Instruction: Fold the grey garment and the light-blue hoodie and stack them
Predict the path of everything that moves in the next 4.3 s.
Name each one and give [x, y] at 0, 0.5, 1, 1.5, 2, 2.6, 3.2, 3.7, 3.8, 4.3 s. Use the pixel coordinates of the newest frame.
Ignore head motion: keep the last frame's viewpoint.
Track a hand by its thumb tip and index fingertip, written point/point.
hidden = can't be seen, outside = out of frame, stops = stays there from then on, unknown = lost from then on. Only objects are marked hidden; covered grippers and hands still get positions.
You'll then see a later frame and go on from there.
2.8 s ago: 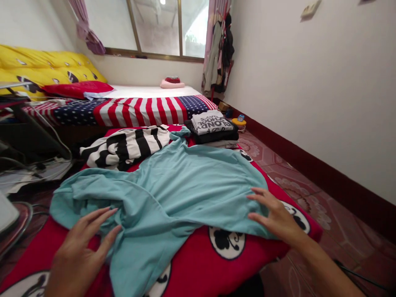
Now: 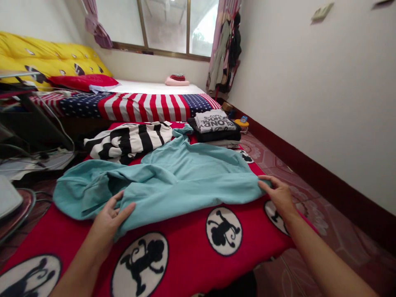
left hand: [140, 202]/[130, 190] [138, 212]/[127, 196] [139, 211]/[130, 201] [131, 212]/[122, 199] [172, 213]/[170, 192] [172, 213]/[169, 194] [157, 208]/[162, 203] [153, 214]/[159, 206] stops
right hand: [259, 183]/[258, 178] [257, 188]/[259, 179] [252, 182]/[251, 173] [228, 192]/[230, 178] [201, 198]/[198, 192] [100, 195]/[85, 182] [216, 135]/[214, 129] [257, 187]/[260, 185] [259, 186]/[264, 182] [260, 201]/[250, 192]

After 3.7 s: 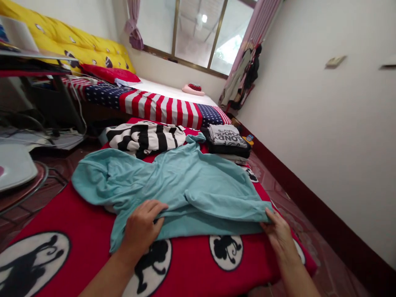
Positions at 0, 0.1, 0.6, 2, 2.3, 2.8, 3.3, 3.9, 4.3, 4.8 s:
light-blue hoodie: [179, 190] [173, 189] [174, 189] [176, 190] [175, 191] [177, 189] [177, 191] [174, 188] [167, 187] [166, 185]
left hand: [160, 214]/[168, 208] [161, 214]/[168, 208] [163, 213]/[166, 207] [165, 202]/[162, 209] [162, 200]/[159, 206] [156, 209]/[147, 213] [128, 234]/[128, 221] [194, 196]/[202, 197] [199, 200]/[205, 194] [198, 186]/[198, 184]
right hand: [263, 207]/[264, 206] [264, 207]/[269, 203] [264, 222]/[254, 211] [192, 177]/[192, 182] [191, 178]/[191, 181] [194, 176]/[193, 180] [193, 176]/[193, 179] [198, 172]/[196, 178] [223, 183]/[220, 182] [262, 207]/[260, 205]

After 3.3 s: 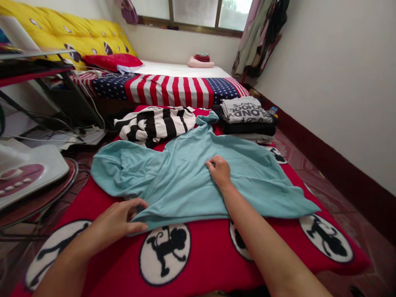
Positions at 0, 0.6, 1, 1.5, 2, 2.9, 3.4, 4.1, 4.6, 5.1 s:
light-blue hoodie: [192, 177] [187, 176] [180, 175] [179, 173] [182, 173] [180, 175] [180, 174] [189, 176] [189, 176] [199, 176]
left hand: [147, 223]/[146, 209] [210, 183]/[219, 184] [216, 187]/[221, 180] [213, 172]/[213, 170] [214, 170]/[215, 167] [233, 201]/[232, 178] [233, 207]/[233, 179] [225, 188]/[229, 179] [211, 146]/[218, 143] [210, 119]/[208, 118]
right hand: [207, 162]/[207, 165] [212, 157]/[211, 163] [242, 168]/[239, 166] [293, 193]/[290, 190] [285, 179]/[282, 169] [307, 200]/[309, 196] [305, 206]/[308, 200] [231, 157]/[228, 158] [236, 157]/[231, 159] [235, 156]/[227, 160]

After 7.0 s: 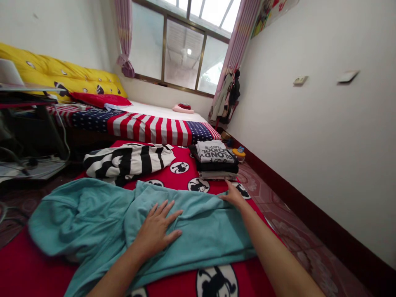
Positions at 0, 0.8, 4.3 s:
left hand: [180, 231]/[183, 211] [179, 232]/[181, 212] [136, 238]/[125, 237]
right hand: [221, 194]/[223, 183] [240, 224]/[235, 218] [256, 205]/[251, 202]

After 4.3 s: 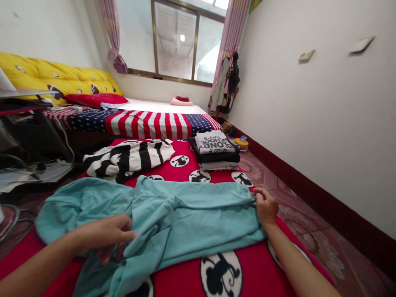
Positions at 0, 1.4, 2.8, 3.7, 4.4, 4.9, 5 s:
left hand: [138, 231]/[127, 231] [165, 202]/[173, 188] [124, 293]/[135, 269] [118, 249]/[137, 233] [138, 220]/[152, 212] [145, 199]/[151, 197] [151, 191]/[153, 190]
right hand: [258, 193]/[253, 189] [203, 199]/[206, 185] [159, 263]/[168, 235] [244, 235]/[251, 221] [272, 236]/[271, 229] [284, 219]/[275, 193] [271, 208]/[264, 189]

